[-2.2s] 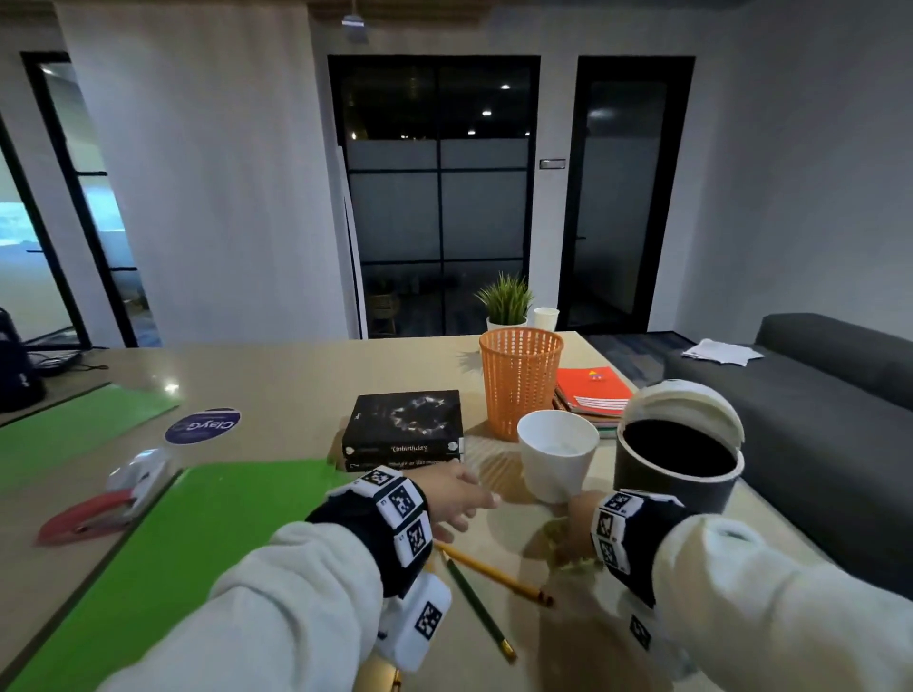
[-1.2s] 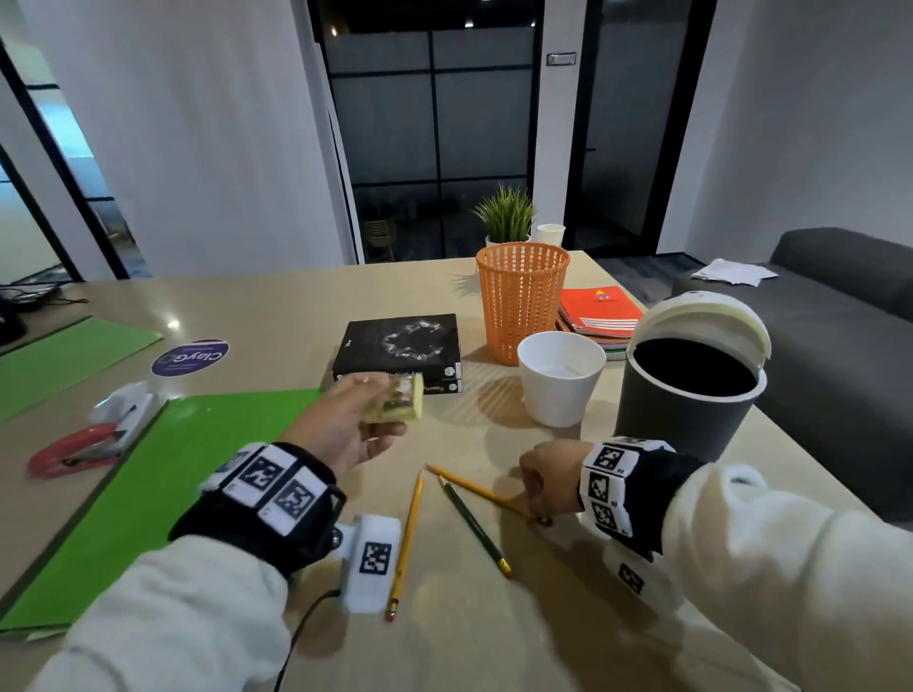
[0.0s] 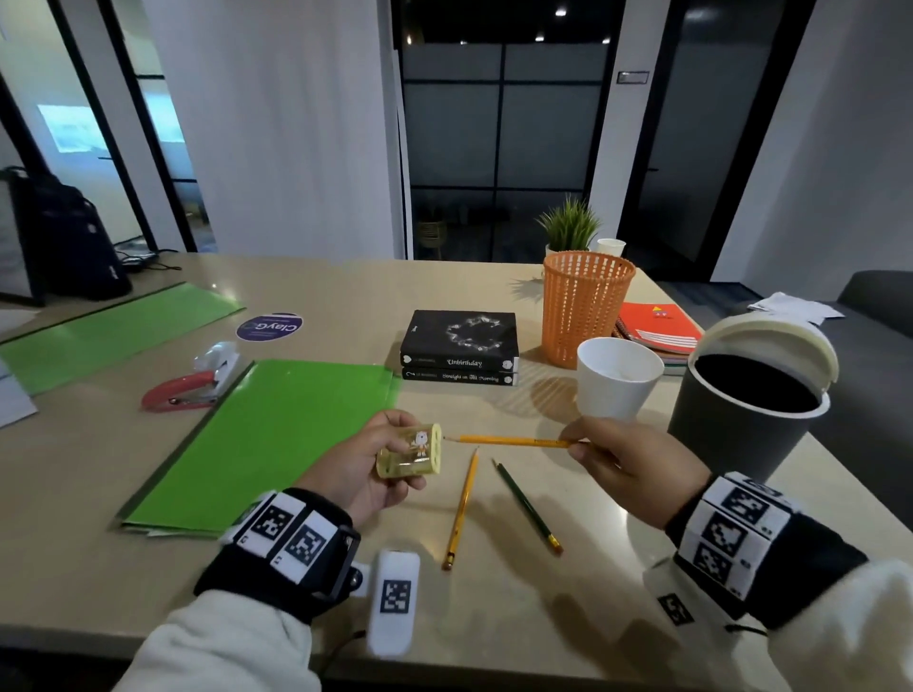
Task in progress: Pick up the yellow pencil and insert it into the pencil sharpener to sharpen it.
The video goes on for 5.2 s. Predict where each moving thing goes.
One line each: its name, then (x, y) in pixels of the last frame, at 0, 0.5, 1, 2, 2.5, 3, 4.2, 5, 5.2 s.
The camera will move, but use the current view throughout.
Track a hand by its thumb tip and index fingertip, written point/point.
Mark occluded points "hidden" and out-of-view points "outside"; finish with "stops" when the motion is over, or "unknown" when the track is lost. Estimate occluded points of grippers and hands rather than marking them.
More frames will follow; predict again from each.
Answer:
yellow pencil: (522, 442) (512, 458) (512, 465) (556, 483) (544, 459) (543, 454) (543, 475) (530, 466) (535, 448)
yellow translucent pencil sharpener: (409, 451) (404, 448) (432, 454) (495, 460) (472, 444) (474, 444) (479, 456) (468, 450) (462, 447)
left hand: (408, 452)/(417, 430) (413, 435)/(415, 428) (449, 439)/(444, 435) (495, 428)/(495, 441) (470, 413)/(472, 429) (473, 413)/(475, 433) (483, 424)/(475, 439) (468, 420)/(466, 434) (459, 418)/(464, 434)
right hand: (569, 447)/(555, 440) (560, 460)/(548, 458) (550, 468)/(547, 474) (567, 475)/(596, 507) (566, 458)/(586, 469) (575, 473)/(569, 457) (551, 469)/(570, 496) (540, 465)/(540, 469) (553, 450)/(566, 451)

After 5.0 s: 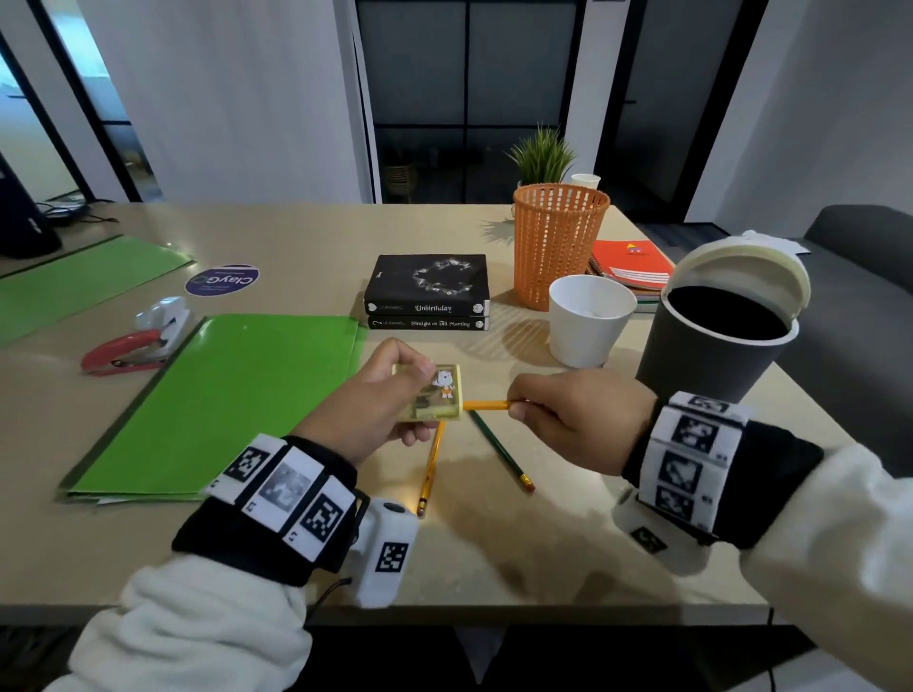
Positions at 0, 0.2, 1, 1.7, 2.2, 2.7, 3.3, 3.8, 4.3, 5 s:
yellow pencil: (496, 405) (501, 386) (496, 385) (498, 398) (489, 403) (487, 384) (488, 394) (477, 396) (467, 384) (463, 407)
yellow translucent pencil sharpener: (432, 392) (426, 390) (423, 380) (423, 388) (419, 389) (408, 379) (416, 377) (411, 379) (394, 379) (390, 385)
left hand: (431, 361)/(429, 376) (421, 359)/(427, 376) (422, 346)/(422, 366) (424, 353)/(424, 370) (422, 356)/(417, 372) (408, 343)/(413, 367) (417, 341)/(414, 359) (414, 341)/(411, 358) (393, 343)/(400, 364) (390, 345)/(387, 362)
right hand: (508, 403)/(509, 408) (521, 387)/(535, 388) (512, 388)/(528, 383) (499, 397)/(505, 382) (504, 395)/(515, 422) (519, 387)/(525, 387) (507, 393)/(508, 402) (497, 389)/(495, 404) (477, 395)/(467, 363) (480, 405)/(468, 429)

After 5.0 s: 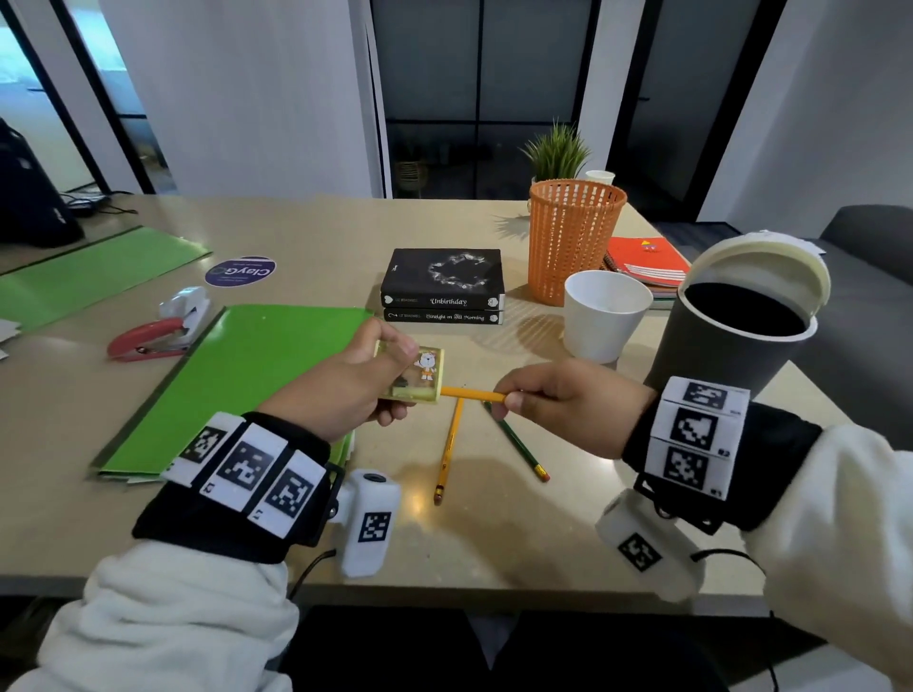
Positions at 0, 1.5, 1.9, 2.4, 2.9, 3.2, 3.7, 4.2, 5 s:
yellow pencil: (484, 395) (479, 391) (493, 399) (495, 391) (505, 398) (502, 399) (483, 384) (492, 407) (491, 419)
yellow translucent pencil sharpener: (412, 372) (408, 374) (424, 381) (427, 388) (445, 370) (442, 377) (414, 377) (425, 385) (421, 394)
left hand: (413, 333)/(410, 351) (403, 332)/(404, 354) (422, 342)/(420, 365) (426, 348)/(422, 378) (445, 330)/(438, 344) (450, 338)/(442, 353) (408, 337)/(416, 361) (431, 346)/(424, 367) (434, 364)/(422, 370)
right hand: (500, 394)/(489, 416) (511, 390)/(511, 402) (510, 401)/(514, 409) (530, 394)/(528, 394) (517, 396)/(526, 422) (513, 392)/(526, 420) (506, 386)/(520, 390) (501, 404)/(513, 424) (508, 416)/(535, 444)

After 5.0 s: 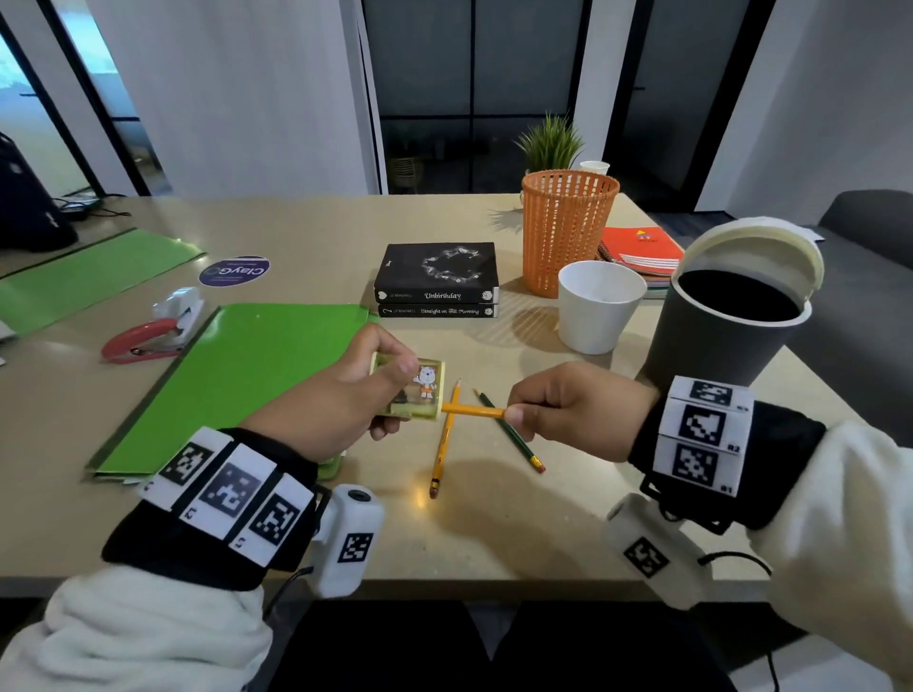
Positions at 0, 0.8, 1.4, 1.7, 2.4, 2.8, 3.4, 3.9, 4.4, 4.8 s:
yellow pencil: (484, 411) (502, 399) (486, 403) (485, 405) (484, 408) (482, 410) (481, 422) (476, 415) (466, 407) (477, 400)
yellow translucent pencil sharpener: (411, 387) (361, 375) (373, 386) (364, 393) (385, 399) (409, 403) (412, 411) (407, 402) (392, 393) (373, 386)
left hand: (423, 356)/(412, 363) (352, 339)/(361, 356) (371, 355)/(377, 369) (364, 369)/(369, 376) (382, 376)/(393, 379) (415, 381)/(411, 386) (418, 394)/(415, 393) (413, 385)/(411, 379) (393, 365)/(392, 375) (372, 362)/(380, 366)
right hand: (501, 408)/(528, 435) (529, 403)/(524, 418) (518, 405)/(514, 410) (513, 412)/(513, 411) (512, 416)/(509, 407) (509, 411)/(504, 413) (502, 422)/(510, 429) (490, 409)/(491, 406) (495, 407)/(502, 418) (509, 401)/(511, 405)

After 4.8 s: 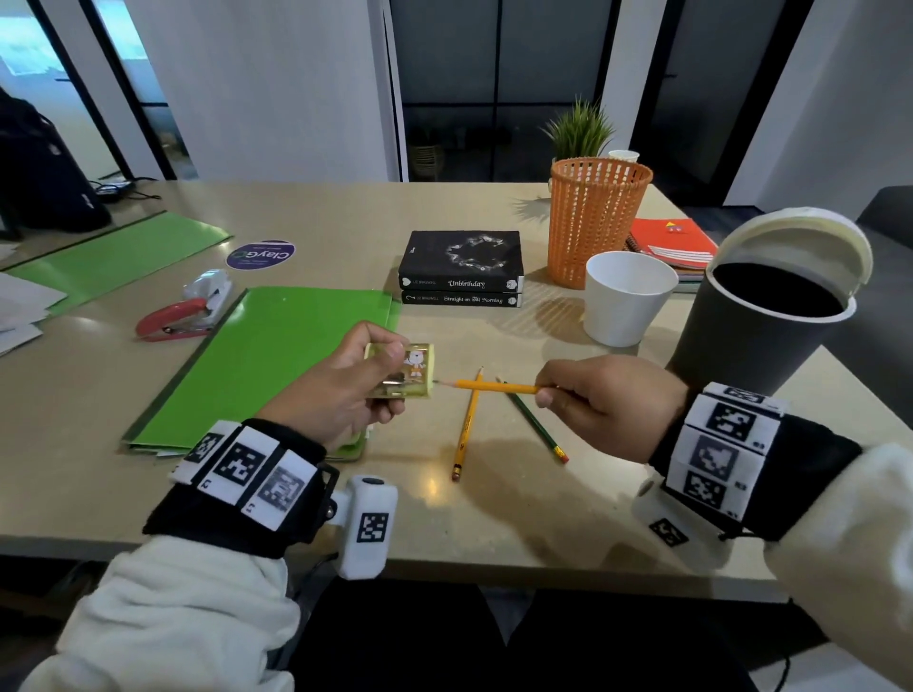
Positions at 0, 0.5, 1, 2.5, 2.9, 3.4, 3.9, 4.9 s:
yellow pencil: (504, 387) (505, 384) (512, 388) (510, 398) (508, 403) (518, 409) (508, 410) (522, 387)
yellow translucent pencil sharpener: (401, 370) (402, 371) (423, 384) (434, 394) (433, 394) (439, 401) (437, 403) (420, 386)
left hand: (401, 345)/(408, 350) (399, 341)/(413, 354) (433, 359)/(434, 359) (445, 369)/(447, 368) (443, 371)/(446, 371) (448, 380)/(451, 380) (448, 382)/(451, 380) (426, 363)/(429, 365)
right hand: (536, 389)/(537, 393) (540, 387)/(546, 398) (532, 390)/(544, 391) (530, 398)/(546, 406) (528, 400)/(531, 404) (523, 409)/(547, 401) (525, 402)/(538, 413) (540, 395)/(550, 385)

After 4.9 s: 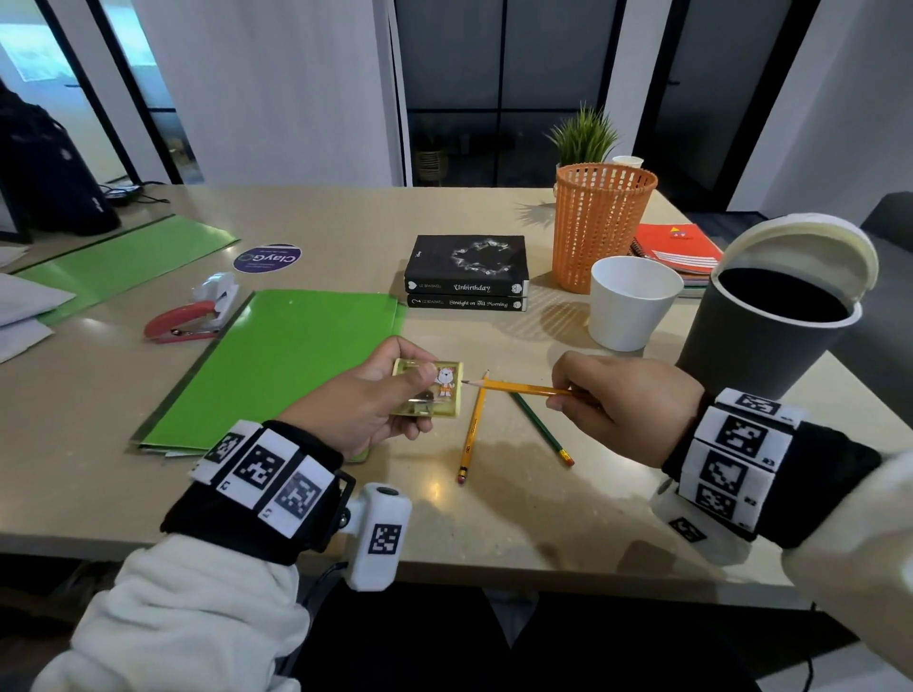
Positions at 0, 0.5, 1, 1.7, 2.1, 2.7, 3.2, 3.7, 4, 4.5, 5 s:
yellow pencil: (529, 390) (529, 391) (516, 399) (515, 411) (528, 412) (519, 419) (525, 414) (513, 406) (520, 406) (530, 413) (542, 414)
yellow translucent pencil sharpener: (428, 388) (440, 396) (437, 410) (442, 423) (451, 424) (451, 427) (437, 423) (439, 420) (445, 418) (456, 422) (429, 401)
left hand: (434, 365)/(437, 367) (449, 376)/(449, 376) (450, 394)/(448, 386) (471, 426)/(457, 402) (477, 425)/(466, 403) (478, 426)/(466, 409) (466, 427)/(452, 402) (470, 422)/(454, 400) (475, 420)/(459, 400) (490, 429)/(472, 403) (460, 402)/(446, 381)
right hand: (547, 397)/(557, 388) (546, 395)/(548, 395) (535, 393)/(529, 391) (530, 407)/(531, 411) (529, 414)/(547, 412) (528, 412)/(533, 426) (527, 420)/(543, 408) (530, 404)/(539, 406) (540, 402)/(542, 405) (550, 406)/(551, 419) (566, 410)/(580, 439)

